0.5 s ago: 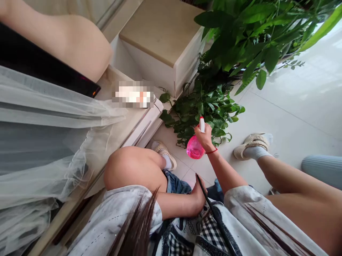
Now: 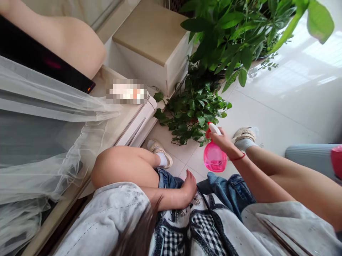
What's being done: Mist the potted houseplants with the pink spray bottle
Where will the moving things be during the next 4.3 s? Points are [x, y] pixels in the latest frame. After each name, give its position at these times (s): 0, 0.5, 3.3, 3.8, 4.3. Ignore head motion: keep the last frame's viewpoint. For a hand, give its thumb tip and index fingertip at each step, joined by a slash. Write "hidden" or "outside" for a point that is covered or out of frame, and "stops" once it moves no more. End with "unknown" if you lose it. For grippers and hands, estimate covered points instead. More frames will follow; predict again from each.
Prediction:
pink spray bottle: [215, 152] [229, 152] [227, 146] stops
left hand: [193, 186]/[193, 181] [192, 187]/[194, 183] [185, 109]/[187, 110] stops
right hand: [207, 134]/[208, 135] [218, 135]/[220, 136] [217, 135]/[215, 133] [217, 132]/[220, 133] [218, 131]/[220, 132]

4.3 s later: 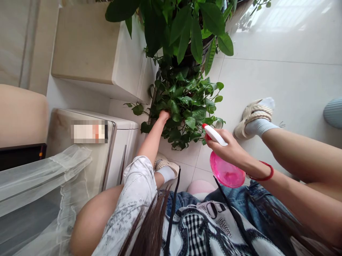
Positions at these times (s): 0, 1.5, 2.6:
pink spray bottle: [226, 164] [211, 160] [240, 170]
left hand: [170, 113]/[171, 112] outside [190, 185]/[191, 183]
right hand: [207, 142]/[210, 144] [194, 138]/[194, 132] [225, 148]/[223, 144]

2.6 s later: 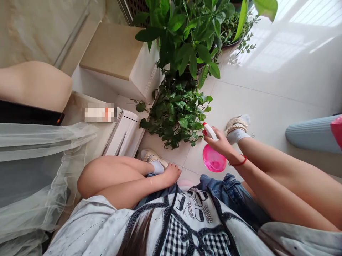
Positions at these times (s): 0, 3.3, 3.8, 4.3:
pink spray bottle: [214, 154] [178, 142] [176, 143] [175, 142]
left hand: [176, 174]/[177, 173] [182, 155]/[179, 141] [179, 154]/[180, 142] [177, 151]/[179, 141]
right hand: [205, 137]/[205, 136] [174, 124]/[180, 129] [168, 124]/[178, 130] [168, 125]/[178, 129]

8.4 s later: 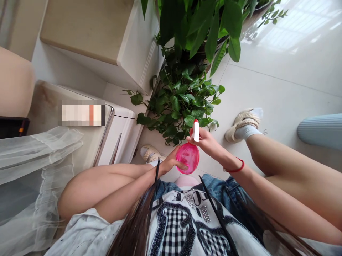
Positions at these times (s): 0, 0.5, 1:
pink spray bottle: [188, 154] [191, 149] [182, 142]
right hand: [185, 137]/[192, 138] [182, 124]/[190, 130] [176, 119]/[183, 123]

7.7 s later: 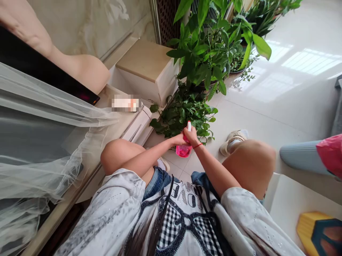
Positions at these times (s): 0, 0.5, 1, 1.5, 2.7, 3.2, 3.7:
pink spray bottle: [184, 146] [178, 143] [171, 140] [172, 140] [174, 140] [175, 143] [178, 144]

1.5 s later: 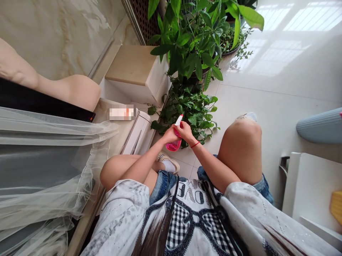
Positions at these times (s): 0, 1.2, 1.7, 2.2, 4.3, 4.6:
pink spray bottle: [174, 139] [176, 140] [179, 142] [181, 143] [189, 142] [192, 144]
right hand: [175, 125]/[176, 127] [174, 124]/[178, 126] [178, 124]/[180, 127] [180, 125]/[180, 127] [186, 123]/[186, 126] [190, 124]/[190, 128]

